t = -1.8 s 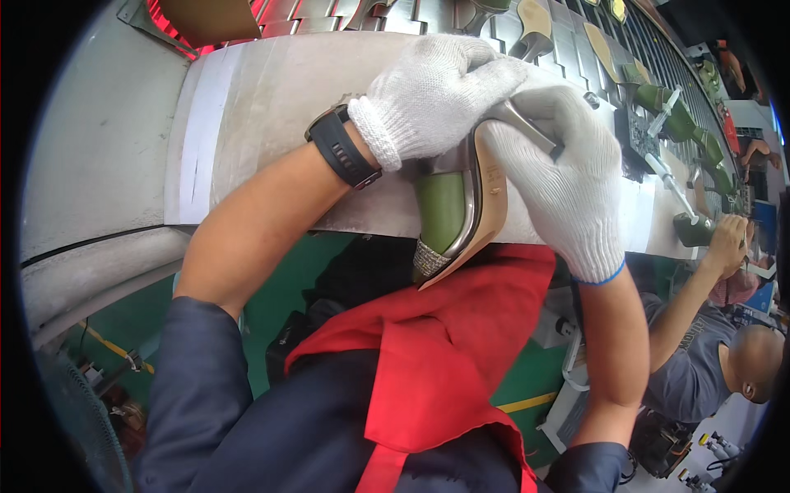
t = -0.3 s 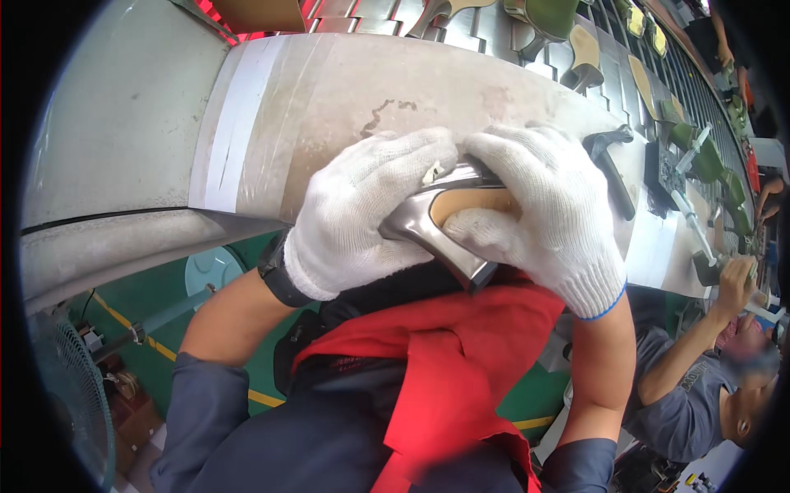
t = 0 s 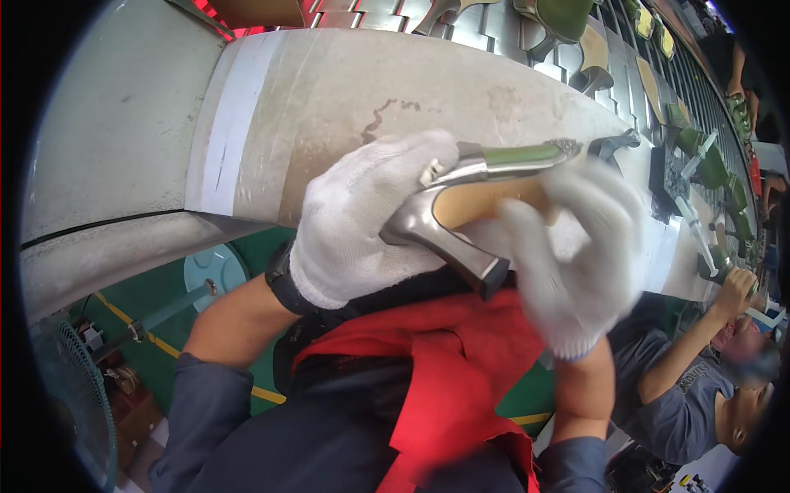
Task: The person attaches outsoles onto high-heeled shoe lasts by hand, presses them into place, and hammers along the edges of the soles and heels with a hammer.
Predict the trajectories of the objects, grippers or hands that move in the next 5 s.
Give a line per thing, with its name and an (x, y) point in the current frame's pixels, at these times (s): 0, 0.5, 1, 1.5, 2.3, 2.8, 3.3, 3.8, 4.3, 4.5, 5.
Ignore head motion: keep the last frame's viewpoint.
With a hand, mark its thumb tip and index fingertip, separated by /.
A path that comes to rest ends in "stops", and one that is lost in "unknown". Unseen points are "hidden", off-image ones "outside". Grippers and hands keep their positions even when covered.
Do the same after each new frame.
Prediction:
green high-heeled shoe with tan sole and silver heel: (475, 197) (479, 284) (512, 374) (497, 370) (501, 357) (498, 364) (497, 366) (524, 252) (483, 162) (484, 164) (478, 167)
black cobbler's hammer: (607, 148) (607, 148) (607, 148) (607, 148) (607, 148) (607, 148) (607, 148) (607, 148) (569, 148) (565, 221) (595, 193)
left hand: (447, 238)/(437, 146) (484, 272)/(491, 232) (524, 344)/(516, 356) (500, 337)/(500, 353) (505, 330)/(504, 345) (493, 363)/(508, 344) (496, 355)/(501, 342) (493, 306)/(539, 217) (472, 189)/(517, 93) (468, 194)/(521, 96) (456, 201)/(512, 110)
right hand: (515, 224)/(549, 179) (497, 313)/(481, 261) (571, 425)/(521, 418) (549, 443)/(497, 445) (495, 385)/(494, 360) (466, 386)/(474, 352) (448, 389)/(462, 355) (456, 309)/(461, 260) (607, 175)/(612, 136) (580, 188)/(585, 161) (602, 121)/(568, 103)

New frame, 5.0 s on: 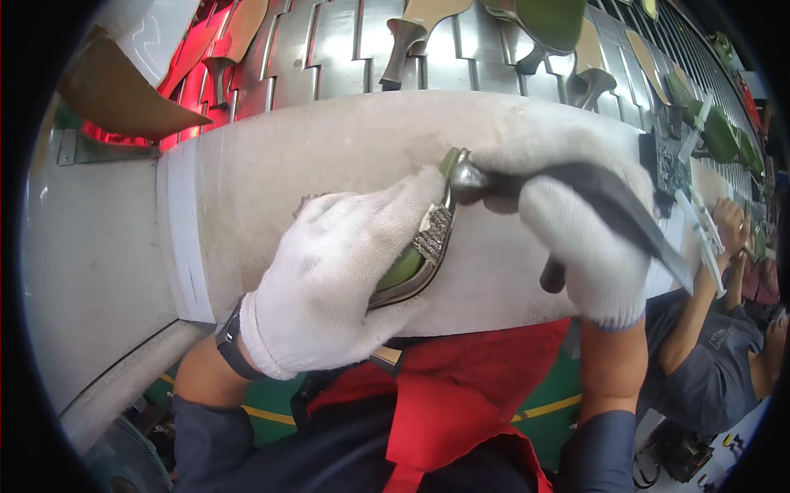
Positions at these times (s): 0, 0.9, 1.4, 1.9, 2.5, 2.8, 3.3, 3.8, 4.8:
green high-heeled shoe with tan sole and silver heel: (407, 259) (406, 261) (374, 269) (374, 259) (358, 264) (361, 257) (398, 244) (387, 312) (343, 343)
black cobbler's hammer: (580, 197) (481, 359) (402, 402) (394, 389) (366, 400) (408, 376) (529, 153) (565, 296) (471, 455)
left hand: (398, 290)/(430, 181) (405, 285)/(426, 169) (372, 299)/(385, 190) (359, 259)/(368, 200) (343, 256)/(349, 201) (351, 271)/(346, 198) (383, 275)/(376, 146) (444, 374)/(434, 145) (405, 397)/(370, 387)
right hand: (542, 185)/(501, 151) (437, 346)/(451, 304) (373, 366)/(378, 340) (371, 366)/(360, 338) (354, 366)/(342, 342) (388, 351)/(379, 311) (484, 84)/(459, 87) (526, 205)/(496, 189) (454, 437)/(452, 404)

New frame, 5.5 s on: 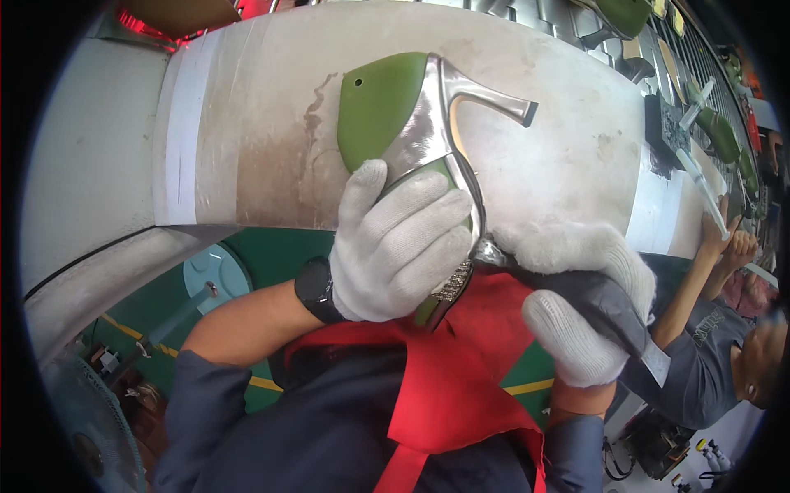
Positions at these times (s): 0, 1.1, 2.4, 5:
green high-heeled shoe with tan sole and silver heel: (413, 166) (422, 160) (423, 171) (711, 135)
black cobbler's hammer: (580, 296) (581, 291) (554, 152) (554, 134)
left hand: (444, 235)/(460, 230) (450, 243)/(463, 236) (449, 250)/(461, 255) (458, 108)/(441, 96)
right hand: (517, 303)/(530, 251) (538, 287)/(541, 237) (529, 109)/(502, 116) (704, 133)/(704, 139)

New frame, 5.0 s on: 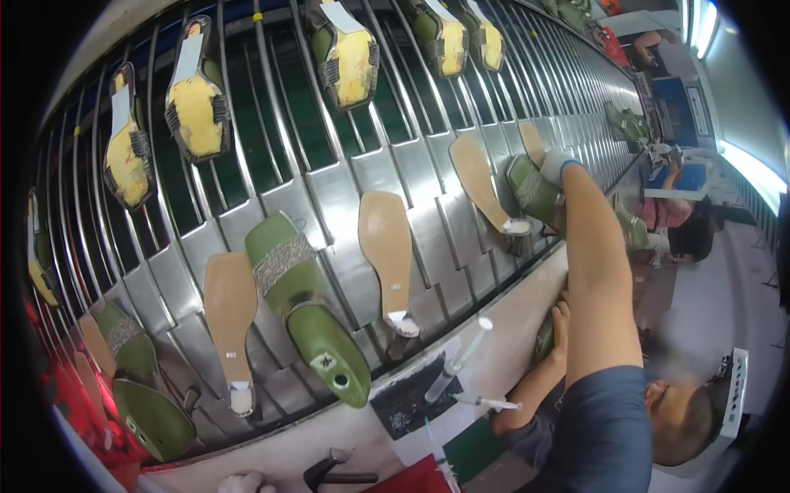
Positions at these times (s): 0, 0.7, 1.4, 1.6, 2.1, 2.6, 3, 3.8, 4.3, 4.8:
green shoe last with glittery strap and yellow underside: (485, 37) (462, 17) (609, 179) outside outside outside outside outside outside outside
tan outsole with silver high heel: (532, 142) (482, 24) (665, 231) outside outside (545, 194) (489, 174) (228, 488) outside outside
left hand: (272, 483)/(260, 474) (270, 483)/(263, 481) (238, 482)/(225, 476) outside outside outside outside/(163, 484) outside unknown
right hand: (545, 164)/(548, 166) (470, 46)/(502, 36) (668, 216)/(587, 141) outside outside (518, 226)/(543, 204) (516, 212)/(520, 199) (241, 491)/(226, 482) outside outside

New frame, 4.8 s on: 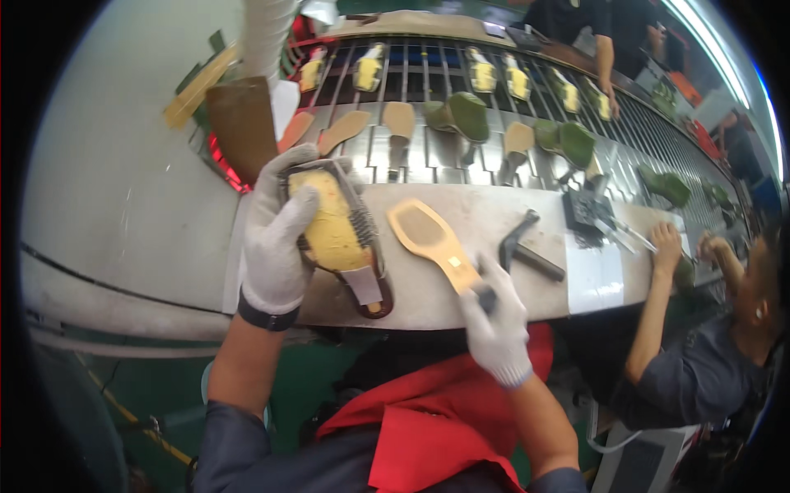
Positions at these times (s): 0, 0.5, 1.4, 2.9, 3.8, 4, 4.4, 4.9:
green shoe last with glittery strap and yellow underside: (339, 234) (403, 253) (387, 265) (392, 264) (354, 294) (345, 295) (335, 281) (312, 239)
tan outsole with silver high heel: (438, 246) (501, 340) (432, 313) (444, 268) (329, 326) (314, 329) (299, 305) (291, 265)
left hand: (307, 187)/(309, 148) (388, 211)/(394, 162) (424, 320)/(446, 228) (394, 159)/(451, 160) (292, 248)/(331, 247) (296, 263)/(314, 256) (301, 259)/(295, 232) (273, 177)/(285, 182)
right hand: (471, 291)/(477, 285) (491, 348)/(476, 337) (441, 339)/(413, 330) (463, 257)/(437, 253) (362, 351)/(367, 342) (338, 354)/(345, 341) (323, 341)/(335, 329) (313, 286)/(331, 289)

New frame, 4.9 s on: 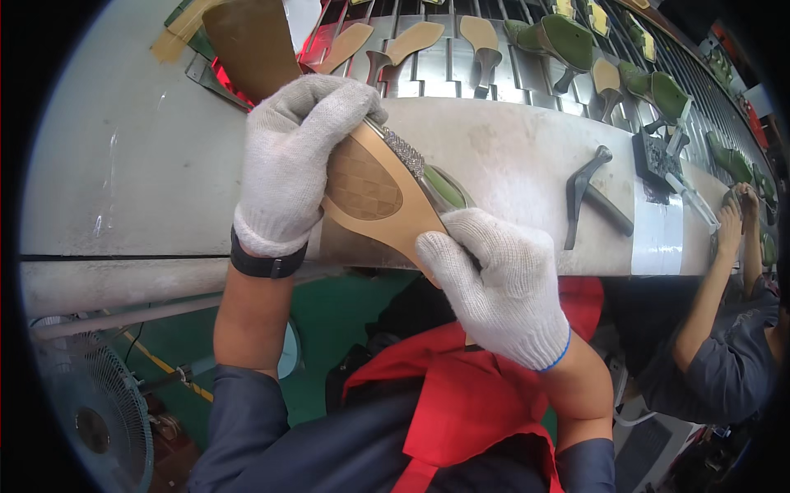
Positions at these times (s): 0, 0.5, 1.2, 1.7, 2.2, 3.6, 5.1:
green shoe last with glittery strap and yellow underside: (420, 173) (477, 188) (459, 232) (435, 208) (427, 200) (453, 235) (468, 244)
tan outsole with silver high heel: (389, 210) (442, 211) (462, 243) (453, 236) (439, 229) (481, 237) (495, 242)
left hand: (355, 87)/(369, 95) (450, 97)/(456, 96) (404, 113)/(471, 136) (381, 127)/(477, 160) (371, 131)/(474, 163) (476, 117)/(499, 144) (496, 120)/(510, 127)
right hand: (423, 238)/(443, 239) (469, 222)/(501, 163) (497, 279)/(527, 228) (468, 258)/(463, 208) (452, 241)/(445, 199) (514, 201)/(493, 171) (479, 227)/(498, 196)

